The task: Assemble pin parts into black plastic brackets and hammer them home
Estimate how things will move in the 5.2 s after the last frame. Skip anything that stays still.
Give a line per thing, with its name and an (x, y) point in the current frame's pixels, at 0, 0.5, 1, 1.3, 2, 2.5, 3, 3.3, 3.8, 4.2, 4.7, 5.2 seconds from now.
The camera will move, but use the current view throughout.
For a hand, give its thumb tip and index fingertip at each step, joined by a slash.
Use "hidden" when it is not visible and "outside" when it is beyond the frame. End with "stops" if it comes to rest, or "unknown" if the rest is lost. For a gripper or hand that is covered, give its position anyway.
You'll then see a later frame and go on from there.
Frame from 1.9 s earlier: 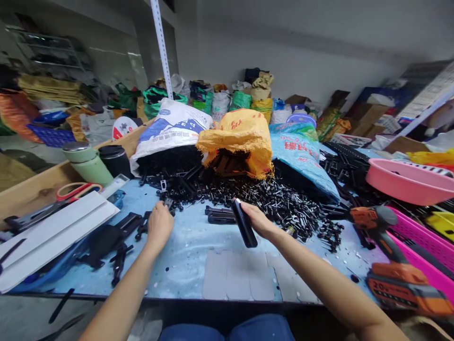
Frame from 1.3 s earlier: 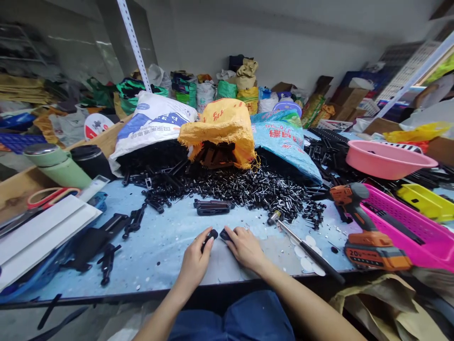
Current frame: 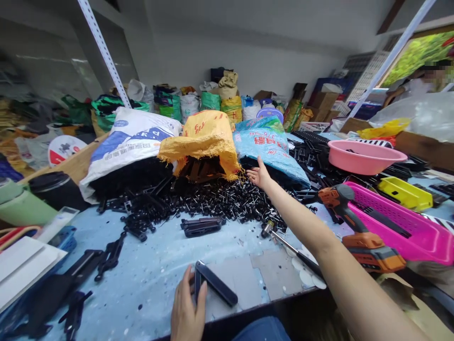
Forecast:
black plastic channel bracket: (216, 283) (216, 285) (216, 286) (223, 277) (229, 273) (210, 280) (218, 277) (218, 279) (227, 273) (227, 273) (223, 275) (223, 276)
black lever with metal clip: (197, 285) hidden hidden hidden (225, 304) hidden hidden hidden (217, 292) stops
black plastic hinge arm: hidden hidden hidden hidden (284, 201) (266, 251) (247, 286) (245, 282) (254, 280) (262, 272) (253, 279) (250, 280)
light blue woven sack: (271, 150) (275, 138) (276, 150) (278, 154) stops
right hand: (253, 160)/(247, 167) (299, 122)/(295, 127) (273, 178)/(274, 178) (280, 185)/(282, 182) (285, 207)/(284, 201) (255, 260)/(248, 255) (252, 290)/(255, 280) (252, 286)/(254, 277) (260, 277)/(260, 270) (295, 238)/(292, 236) (249, 264)/(245, 266) (247, 266)/(244, 269)

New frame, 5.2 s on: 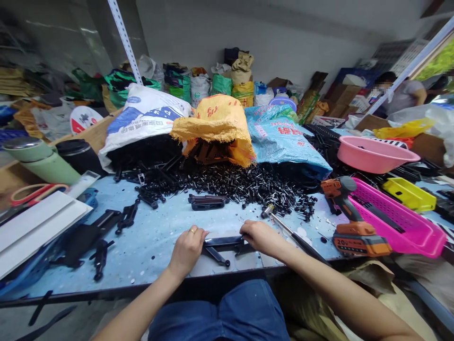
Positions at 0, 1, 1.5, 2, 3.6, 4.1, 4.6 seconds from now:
black plastic channel bracket: (223, 242) (224, 243) (224, 242) (224, 242) (209, 257) (213, 237) (216, 223)
black plastic hinge arm: (246, 248) (263, 246) (263, 246) (263, 246) (231, 254) hidden hidden
left hand: (207, 232)/(204, 238) (219, 257)/(217, 264) (216, 256)/(216, 260) (214, 258)/(216, 263) (208, 245)/(200, 255) unknown
right hand: (245, 237)/(242, 239) (212, 258)/(201, 240) (210, 249)/(201, 238) (209, 254)/(203, 238) (234, 254)/(246, 249) unknown

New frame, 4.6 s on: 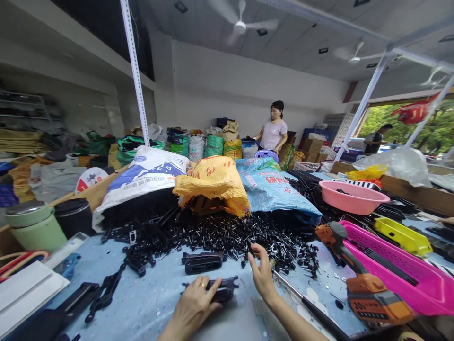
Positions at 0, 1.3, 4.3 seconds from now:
black plastic channel bracket: (215, 291) (202, 275) (203, 278)
left hand: (216, 302)/(223, 277) (209, 269)/(207, 254) (150, 231)/(143, 224)
right hand: (248, 255)/(248, 248) (228, 284)/(227, 279) (234, 292)/(232, 291)

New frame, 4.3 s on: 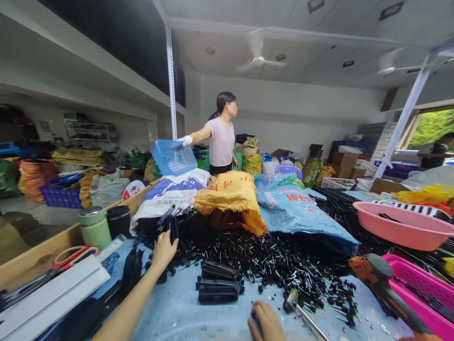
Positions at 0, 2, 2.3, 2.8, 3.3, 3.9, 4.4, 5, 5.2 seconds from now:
black hinged bracket assembly: (170, 225) (240, 334) (249, 337) (260, 308) (233, 322) (234, 324) (236, 325) (235, 334) (238, 340)
left hand: (175, 238)/(170, 231) (235, 309)/(239, 316) (227, 329)/(232, 339) (220, 297)/(226, 302) (240, 303)/(237, 313) (237, 314)/(239, 318) (239, 316)/(240, 318) (239, 309)/(241, 335) (245, 313)/outside
right hand: (252, 319)/(250, 316) (235, 308)/(234, 313) (250, 336)/outside (260, 294)/(246, 306) (245, 314)/(246, 313) (243, 305)/(246, 325) (246, 303)/(249, 329) (244, 331)/(242, 315) (246, 333)/(246, 323)

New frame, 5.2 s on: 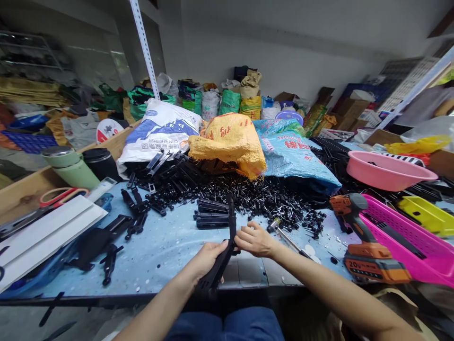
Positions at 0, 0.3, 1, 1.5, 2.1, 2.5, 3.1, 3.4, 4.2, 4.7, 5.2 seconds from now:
black hinged bracket assembly: (226, 252) (220, 250) (213, 279) outside hidden hidden hidden hidden hidden hidden hidden
black plastic channel bracket: hidden hidden hidden hidden hidden (178, 210) (161, 217) stops
black hinged bracket assembly: hidden hidden hidden hidden hidden hidden (190, 174) (181, 179) (198, 247) (212, 276) (196, 245)
left hand: (233, 237)/(234, 253) (224, 239)/(223, 254) (198, 262)/(190, 275) outside/(184, 338) unknown
right hand: (233, 248)/(233, 242) (226, 239)/(227, 238) (239, 285)/(248, 263) unknown

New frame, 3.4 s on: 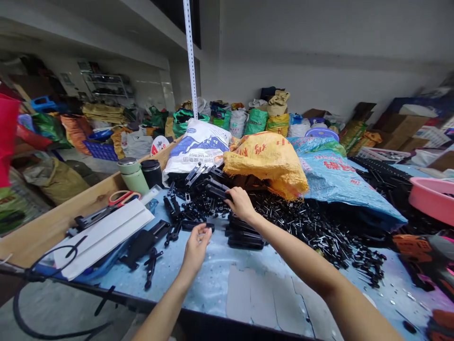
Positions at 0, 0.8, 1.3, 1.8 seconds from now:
black hinged bracket assembly: (219, 191) (240, 266) (252, 304) (236, 263)
left hand: (212, 228)/(207, 225) (237, 238)/(232, 240) (258, 260)/(257, 275) (220, 235)/(207, 239)
right hand: (226, 202)/(225, 196) (257, 244)/(250, 236) (248, 272)/(252, 271) (273, 298)/(277, 306)

